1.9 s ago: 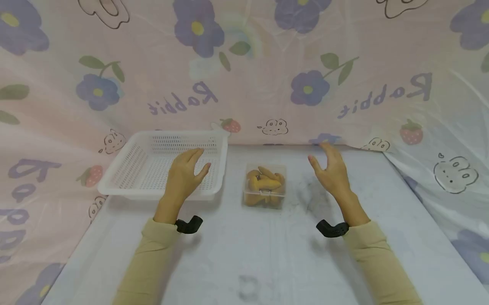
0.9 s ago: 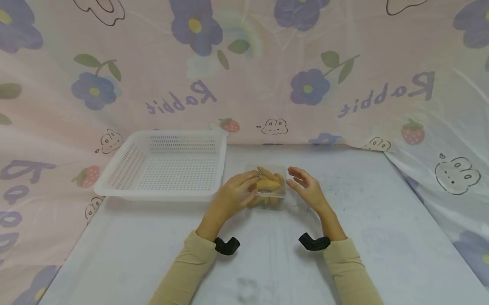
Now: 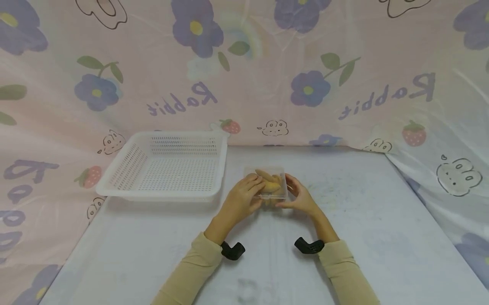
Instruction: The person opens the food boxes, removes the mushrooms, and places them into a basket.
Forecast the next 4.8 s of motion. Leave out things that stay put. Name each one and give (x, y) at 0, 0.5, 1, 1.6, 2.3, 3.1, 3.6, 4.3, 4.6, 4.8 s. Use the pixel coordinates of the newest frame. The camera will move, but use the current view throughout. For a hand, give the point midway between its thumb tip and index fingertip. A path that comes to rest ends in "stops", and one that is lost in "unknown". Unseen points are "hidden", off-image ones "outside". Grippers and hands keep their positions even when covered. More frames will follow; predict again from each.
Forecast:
left hand: (265, 193) (268, 193) (267, 194) (268, 194) (267, 194) (268, 192) (269, 187) (259, 183) (251, 185) (248, 191)
right hand: (283, 190) (281, 187) (279, 187) (279, 187) (278, 187) (279, 187) (288, 181) stops

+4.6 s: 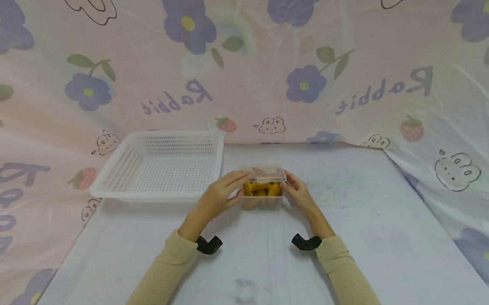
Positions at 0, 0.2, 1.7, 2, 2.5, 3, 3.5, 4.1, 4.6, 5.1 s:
clear plastic hinged box lid: (264, 173) (264, 172) (263, 156) (263, 155) (262, 152) stops
left hand: (248, 185) (245, 191) (248, 162) (248, 158) (251, 148) (254, 143) (254, 142) (259, 146) (260, 165) (262, 182)

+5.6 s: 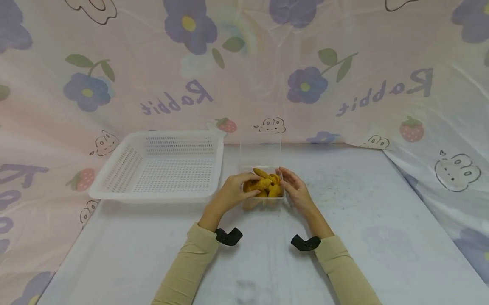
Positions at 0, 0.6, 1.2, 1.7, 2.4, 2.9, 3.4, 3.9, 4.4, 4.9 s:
small-capped yellow mushroom: (260, 184) (261, 182) (250, 173) (230, 165) (212, 161) (201, 165) (196, 173) (202, 186) stops
left hand: (262, 187) (264, 184) (253, 176) (233, 168) (214, 163) (204, 167) (198, 175) (198, 175) (201, 170) (221, 169)

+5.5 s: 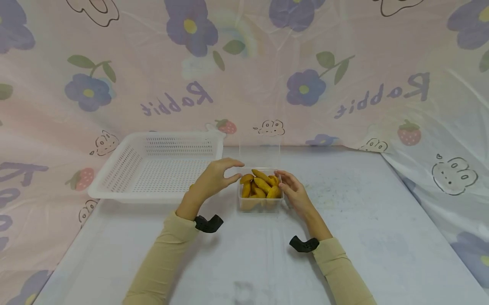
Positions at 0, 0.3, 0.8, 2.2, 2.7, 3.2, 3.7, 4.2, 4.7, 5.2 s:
long yellow-brown mushroom: (263, 176) (263, 176) (263, 176) (264, 176) (265, 175) (266, 170) (259, 168) (240, 162) (221, 155) (205, 147)
left hand: (244, 172) (252, 172) (259, 172) (262, 172) (264, 173) (260, 168) (252, 169) (233, 166) (213, 161) (196, 150)

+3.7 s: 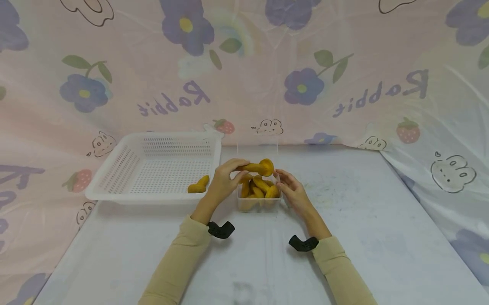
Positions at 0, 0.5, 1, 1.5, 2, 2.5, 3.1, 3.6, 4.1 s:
long yellow-brown mushroom: (258, 168) (238, 163) (218, 156) (202, 148) (197, 145) (196, 153) (196, 166) stops
left hand: (250, 169) (231, 167) (211, 161) (194, 150) (190, 144) (191, 151) (188, 151) (196, 145) (214, 152)

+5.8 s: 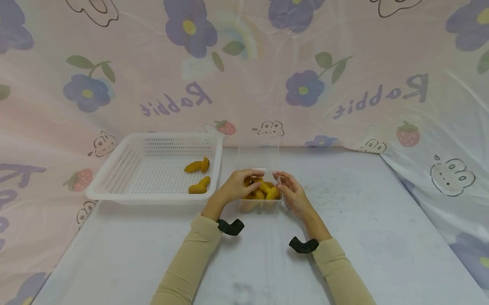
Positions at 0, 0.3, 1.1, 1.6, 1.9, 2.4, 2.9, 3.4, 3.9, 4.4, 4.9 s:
large-capped yellow mushroom: (266, 187) (265, 187) (265, 187) (265, 180) (262, 173) (236, 165) (207, 164) (191, 165) (183, 169) (183, 176) (183, 176)
left hand: (265, 180) (264, 181) (263, 183) (259, 176) (254, 172) (228, 166) (200, 166) (184, 164) (176, 168) (176, 170) (172, 161)

